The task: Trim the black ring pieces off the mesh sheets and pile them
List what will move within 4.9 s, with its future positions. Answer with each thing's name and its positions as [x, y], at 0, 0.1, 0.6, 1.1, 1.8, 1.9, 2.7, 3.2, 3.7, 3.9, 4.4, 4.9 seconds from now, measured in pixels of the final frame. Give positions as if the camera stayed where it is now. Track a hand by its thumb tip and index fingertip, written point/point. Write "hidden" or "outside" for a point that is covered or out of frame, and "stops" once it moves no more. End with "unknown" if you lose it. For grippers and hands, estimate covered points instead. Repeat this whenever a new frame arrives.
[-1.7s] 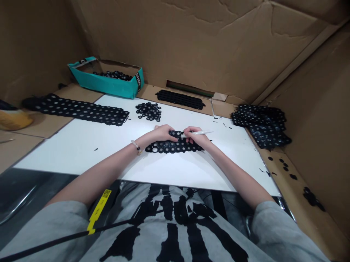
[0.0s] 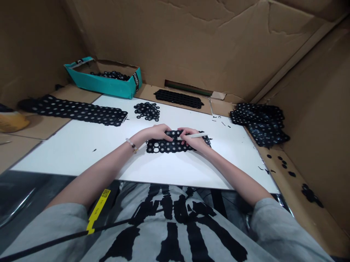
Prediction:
left hand: [173, 141]/[169, 140] [174, 141]/[169, 140] [174, 141]/[169, 141] [173, 137]/[171, 136] [174, 137]/[173, 137] [174, 138]/[173, 138] [172, 141]/[173, 134] [173, 142]/[169, 140] stops

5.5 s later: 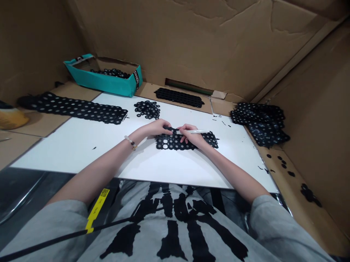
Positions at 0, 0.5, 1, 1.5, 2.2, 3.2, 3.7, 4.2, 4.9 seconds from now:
black rubber ring mesh sheet: [186, 140] [187, 140] [187, 141] [187, 140] [189, 141] [194, 141] stops
right hand: [179, 130]/[181, 132] [179, 131]/[180, 133] [181, 132]/[181, 133] [179, 134]/[180, 136] [181, 133]/[181, 136] [185, 134]/[186, 136] [181, 130]/[183, 133] stops

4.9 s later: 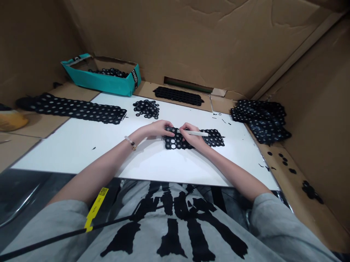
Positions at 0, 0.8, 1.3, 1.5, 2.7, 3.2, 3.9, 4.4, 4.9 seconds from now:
white pen-shaped craft knife: [195, 133] [197, 132] [192, 134] [193, 134] [191, 133] [193, 132] [192, 133] [188, 134] [191, 132]
left hand: [175, 136]/[172, 132] [174, 137]/[167, 136] [174, 138]/[166, 136] [174, 138]/[165, 136] [174, 133]/[169, 134] [170, 137]/[163, 134] [171, 135]/[162, 134] [171, 136]/[162, 135] [173, 137]/[166, 135]

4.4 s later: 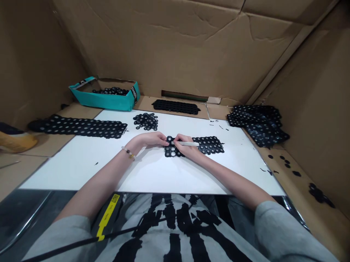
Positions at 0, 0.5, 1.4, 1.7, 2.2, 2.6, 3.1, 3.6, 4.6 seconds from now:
black rubber ring mesh sheet: [194, 146] [193, 146] [175, 147] [174, 144] [174, 145] [174, 146] [184, 134] [200, 135] [198, 140]
white pen-shaped craft knife: [187, 143] [190, 141] [194, 138] [197, 133] [199, 132] [199, 133] [200, 107] [230, 113] [196, 143]
left hand: [171, 147]/[162, 146] [173, 147]/[166, 145] [154, 141]/[153, 140] [151, 134]/[154, 133] [175, 144]/[176, 137] [166, 129]/[167, 125] [167, 130]/[171, 139] [174, 139]/[172, 137] [178, 145]/[178, 138]
right hand: [174, 142]/[175, 144] [176, 140]/[176, 142] [182, 138]/[182, 141] [185, 135]/[186, 138] [187, 133]/[188, 136] [186, 137]/[187, 139] [185, 112]/[188, 114] [212, 117]/[213, 121] [181, 142]/[182, 145]

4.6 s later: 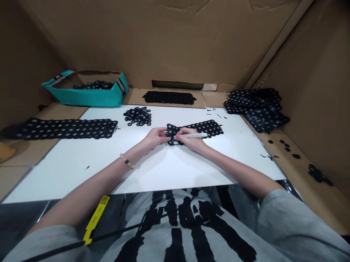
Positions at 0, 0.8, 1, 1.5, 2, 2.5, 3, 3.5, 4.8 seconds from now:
black rubber ring mesh sheet: [195, 132] [195, 131] [195, 131] [194, 131] [194, 131] [188, 137] stops
white pen-shaped craft knife: [193, 135] [195, 133] [196, 132] [195, 134] [195, 134] [195, 129] [197, 129] [198, 129] [197, 133]
left hand: [174, 139]/[173, 132] [173, 142]/[173, 127] [172, 141]/[169, 126] [172, 141]/[169, 127] [175, 138]/[170, 135] [168, 138]/[165, 139] [171, 134]/[172, 132] [175, 144]/[170, 142] [174, 141]/[168, 140]
right hand: [177, 136]/[178, 138] [178, 133]/[179, 136] [179, 134]/[181, 136] [177, 136]/[180, 139] [177, 134]/[179, 137] [183, 130]/[185, 133] [182, 130]/[185, 133] [182, 132]/[184, 135] [180, 133]/[181, 136]

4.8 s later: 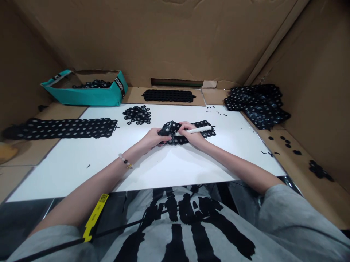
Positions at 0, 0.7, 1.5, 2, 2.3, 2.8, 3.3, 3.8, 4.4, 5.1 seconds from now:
left hand: [173, 139]/[167, 138] [173, 139]/[168, 138] [172, 142]/[172, 136] [172, 141]/[170, 137] [171, 140]/[169, 137] [171, 134]/[168, 133] [173, 134]/[166, 128] [171, 133]/[166, 127] [171, 133]/[167, 127] [170, 141]/[167, 129]

